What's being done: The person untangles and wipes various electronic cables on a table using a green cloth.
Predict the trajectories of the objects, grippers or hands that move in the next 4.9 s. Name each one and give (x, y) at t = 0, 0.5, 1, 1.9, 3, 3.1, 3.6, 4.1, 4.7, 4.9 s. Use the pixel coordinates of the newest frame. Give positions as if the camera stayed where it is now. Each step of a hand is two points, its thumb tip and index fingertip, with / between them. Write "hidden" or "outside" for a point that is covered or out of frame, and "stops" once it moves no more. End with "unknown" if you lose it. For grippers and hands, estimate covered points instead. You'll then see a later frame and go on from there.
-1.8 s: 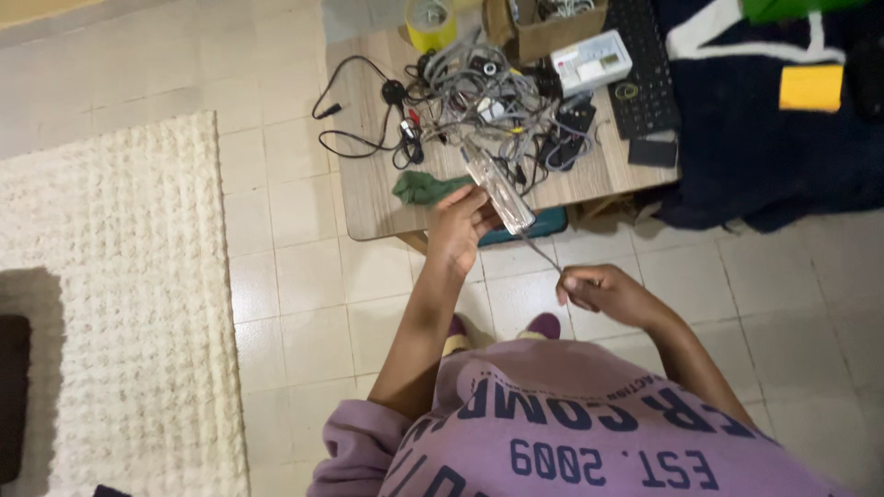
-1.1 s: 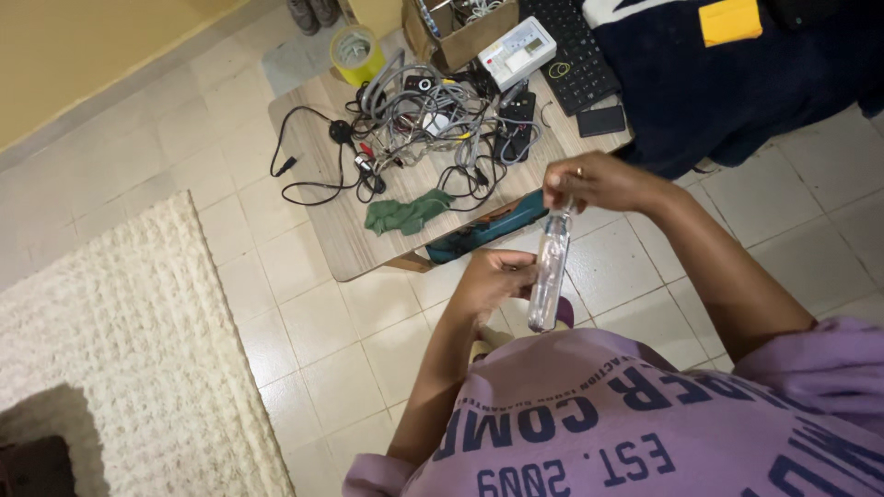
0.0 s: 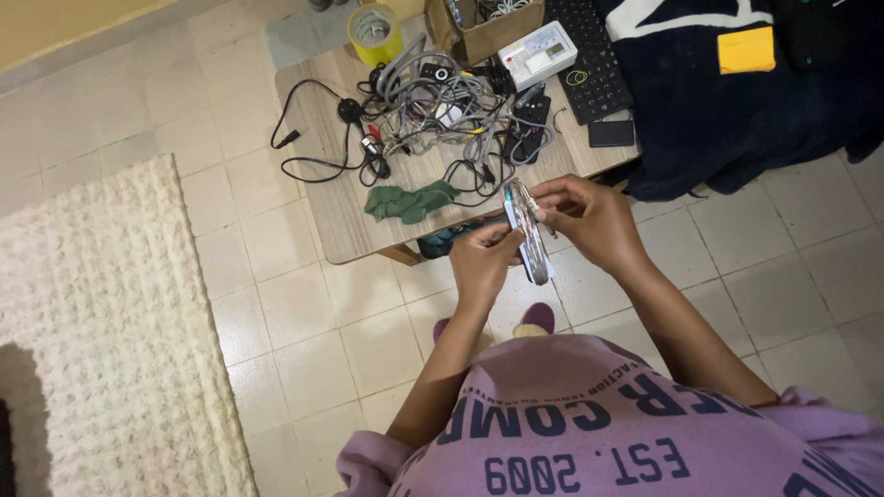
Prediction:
small flat device wrapped in cable: (526, 232) (525, 231) (514, 218) (510, 217) (559, 233) (560, 229) (555, 179) (526, 113) outside (495, 1)
left hand: (521, 230)/(520, 227) (522, 228)/(521, 220) (514, 221)/(512, 220) (521, 232)/(524, 223) (543, 233)/(522, 219) (545, 230)/(524, 211) (553, 202)/(542, 187) (531, 155)/(536, 148) (512, 74)/(479, 46) (495, 78)/(471, 48)
right hand: (539, 216)/(536, 194) (536, 218)/(538, 190) (520, 234)/(525, 196) (539, 227)/(532, 203) (564, 230)/(570, 226) (564, 225)/(572, 221) (567, 186)/(570, 182) (545, 134)/(548, 119) (535, 31)/(523, 21) (519, 26)/(503, 22)

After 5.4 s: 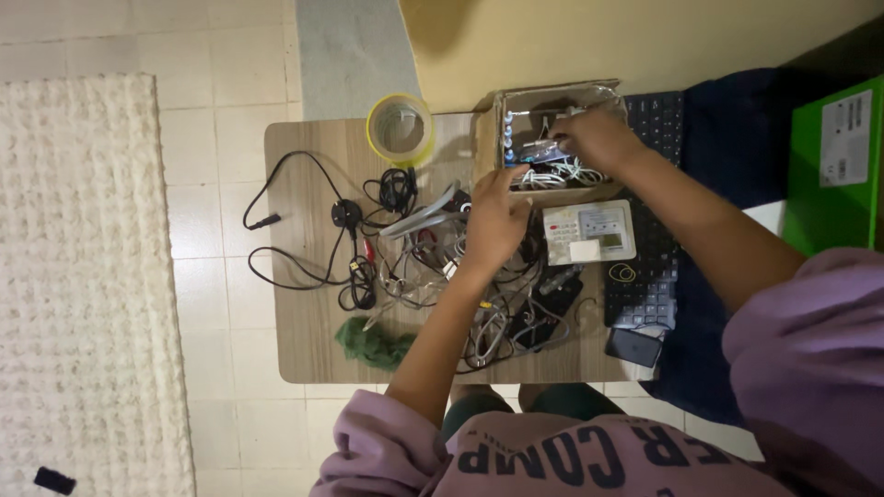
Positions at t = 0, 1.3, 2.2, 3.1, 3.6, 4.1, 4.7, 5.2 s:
thin black cable with red alligator clip: (370, 253) (370, 253) (370, 253) (370, 253) (370, 253) (370, 253) (415, 263) (421, 235)
left hand: (527, 199)/(524, 164) (528, 201)/(531, 172) (515, 244)/(519, 218) (360, 288)/(372, 261) (435, 330)/(442, 308) (458, 303)/(450, 277) (411, 285)/(419, 274) (368, 292)/(408, 277)
right hand: (564, 147)/(553, 135) (577, 114)/(562, 105) (601, 135)/(597, 132) (572, 285)/(559, 267) (547, 327)/(540, 315) (558, 345)/(552, 337) (567, 343)/(562, 334) (552, 333)/(544, 325)

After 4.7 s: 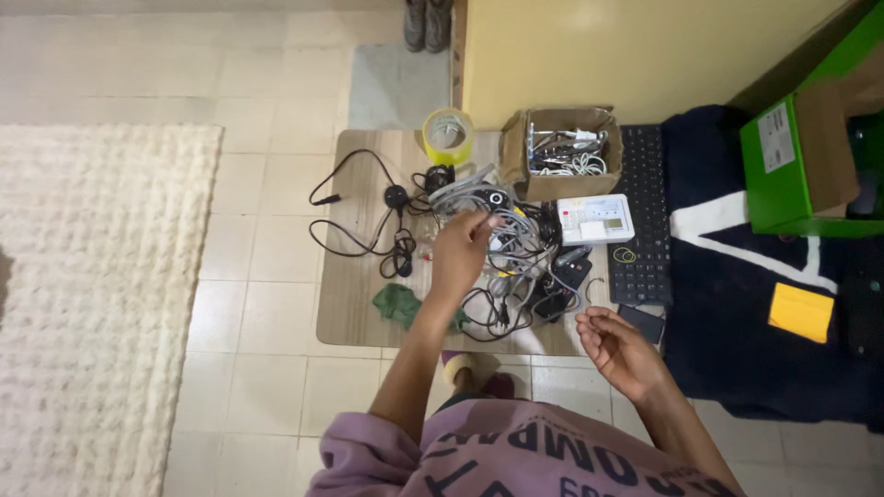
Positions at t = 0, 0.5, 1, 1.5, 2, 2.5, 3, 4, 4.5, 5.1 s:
thin black cable with red alligator clip: (486, 224) (521, 152) (574, 144) (536, 156) (388, 128) (402, 95) (480, 160) (425, 230) (398, 358) (427, 370)
left hand: (491, 223)/(496, 218) (507, 152)/(527, 155) (557, 141)/(578, 146) (518, 161)/(539, 159) (310, 98)/(326, 77) (334, 104)/(369, 92) (424, 159)/(447, 136) (276, 212)/(279, 191) (192, 453)/(162, 378) (454, 358)/(466, 341)
right hand: (598, 318)/(592, 312) (585, 307)/(578, 301) (599, 268)/(596, 249) (508, 273)/(509, 229) (523, 265)/(525, 240) (547, 250)/(538, 244) (520, 250)/(515, 232) (643, 249)/(645, 248) (625, 279)/(634, 277) (501, 334)/(502, 332)

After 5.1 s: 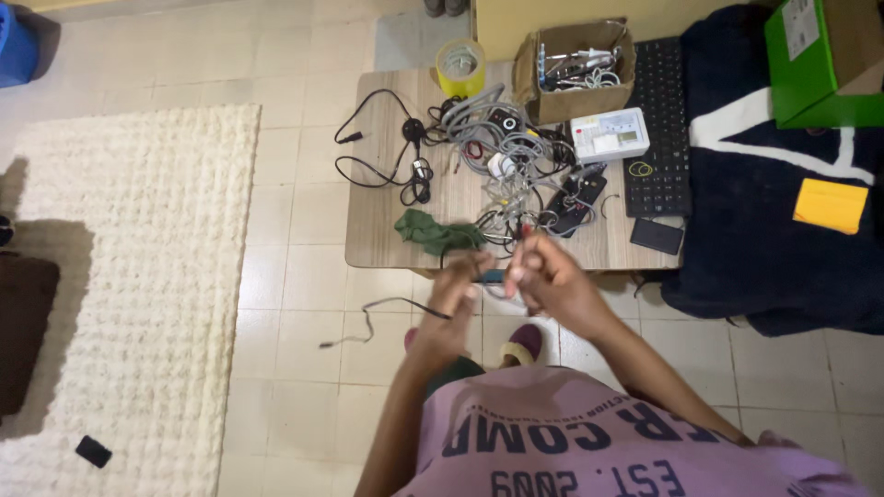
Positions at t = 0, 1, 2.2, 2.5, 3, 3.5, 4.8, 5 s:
thin black cable with red alligator clip: (449, 306) (360, 324) (346, 314) (358, 313) (406, 298) (383, 282) (352, 262) (360, 273)
green cloth: (437, 233) (437, 233) (470, 213) (470, 229) (437, 263) (499, 253) (472, 256) (483, 258)
left hand: (471, 287)/(484, 272) (368, 285)/(374, 267) (376, 297)/(389, 280) (379, 297)/(388, 274) (439, 288)/(444, 295) (410, 257)/(421, 269) (349, 230)/(362, 235) (357, 238)/(374, 240)
right hand: (518, 263)/(519, 261) (408, 275)/(414, 271) (475, 233)/(479, 209) (472, 223)/(474, 199) (423, 281)/(428, 257) (491, 271)/(488, 238) (466, 283)/(465, 245) (483, 280)/(482, 234)

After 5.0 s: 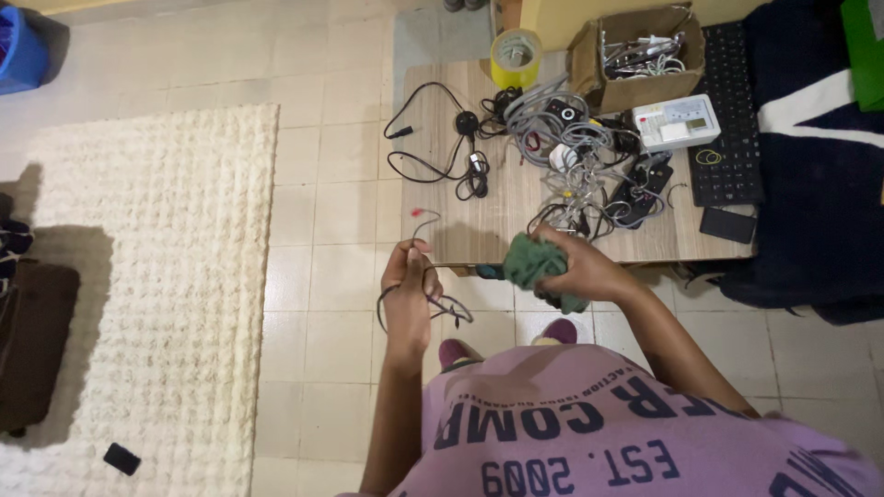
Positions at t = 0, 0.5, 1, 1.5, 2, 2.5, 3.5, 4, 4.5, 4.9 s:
thin black cable with red alligator clip: (420, 283) (477, 279) (488, 284) (455, 275) (476, 278) (494, 275) (487, 284) (440, 272) (457, 257) (451, 253)
green cloth: (537, 266) (545, 252) (573, 235) (527, 266) (538, 270) (566, 275) (524, 254) (542, 264) (530, 270) (539, 271)
left hand: (417, 248)/(433, 250) (521, 273)/(520, 255) (508, 276)/(512, 265) (483, 269)/(481, 257) (511, 272)/(515, 261) (526, 272)/(530, 257) (491, 255)/(493, 286) (427, 242)/(435, 269) (478, 250)/(486, 250) (464, 242)/(479, 245)
right hand: (537, 289)/(534, 243) (535, 268)/(544, 216) (555, 251)/(567, 199) (532, 293)/(533, 268) (542, 296)/(549, 270) (552, 281)/(566, 256) (523, 262)/(517, 228) (530, 276)/(519, 248) (518, 282)/(519, 240) (530, 286)/(519, 248)

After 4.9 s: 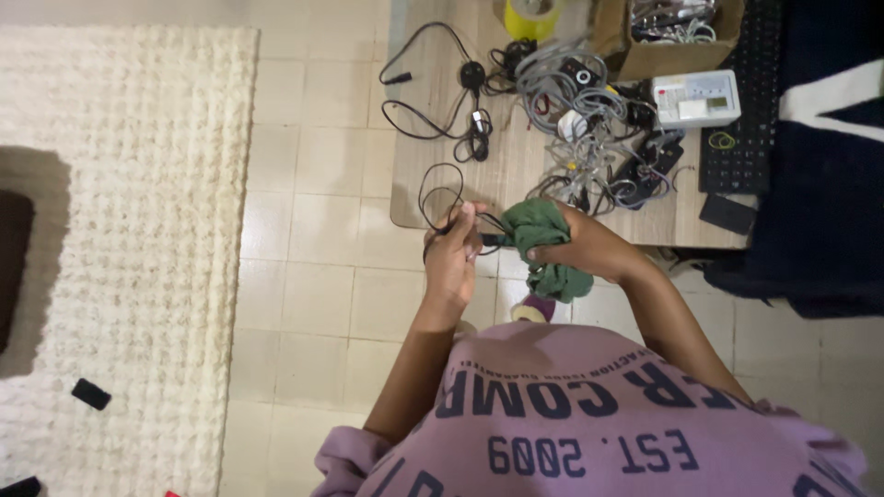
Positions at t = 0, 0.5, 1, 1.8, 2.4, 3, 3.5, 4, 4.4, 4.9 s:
thin black cable with red alligator clip: (453, 217) (491, 228) (506, 218) (477, 212) (481, 221) (465, 209) (478, 210) (501, 263) (497, 247) (494, 235)
green cloth: (543, 243) (536, 222) (563, 223) (529, 219) (549, 244) (602, 247) (527, 248) (552, 222) (539, 239) (598, 224)
left hand: (468, 206)/(483, 210) (524, 231)/(522, 227) (545, 236)/(543, 216) (495, 205)/(497, 206) (507, 211)/(503, 215) (457, 186)/(461, 192) (456, 191)/(475, 199) (512, 213)/(506, 257) (517, 242)/(500, 265) (487, 247)/(480, 258)
right hand: (532, 257)/(524, 217) (530, 236)/(540, 193) (557, 223)/(560, 187) (534, 238)/(546, 216) (527, 248)/(544, 228) (585, 224)/(590, 208) (530, 260)/(525, 234) (551, 239)/(545, 195) (526, 245)/(529, 202) (583, 224)/(589, 193)

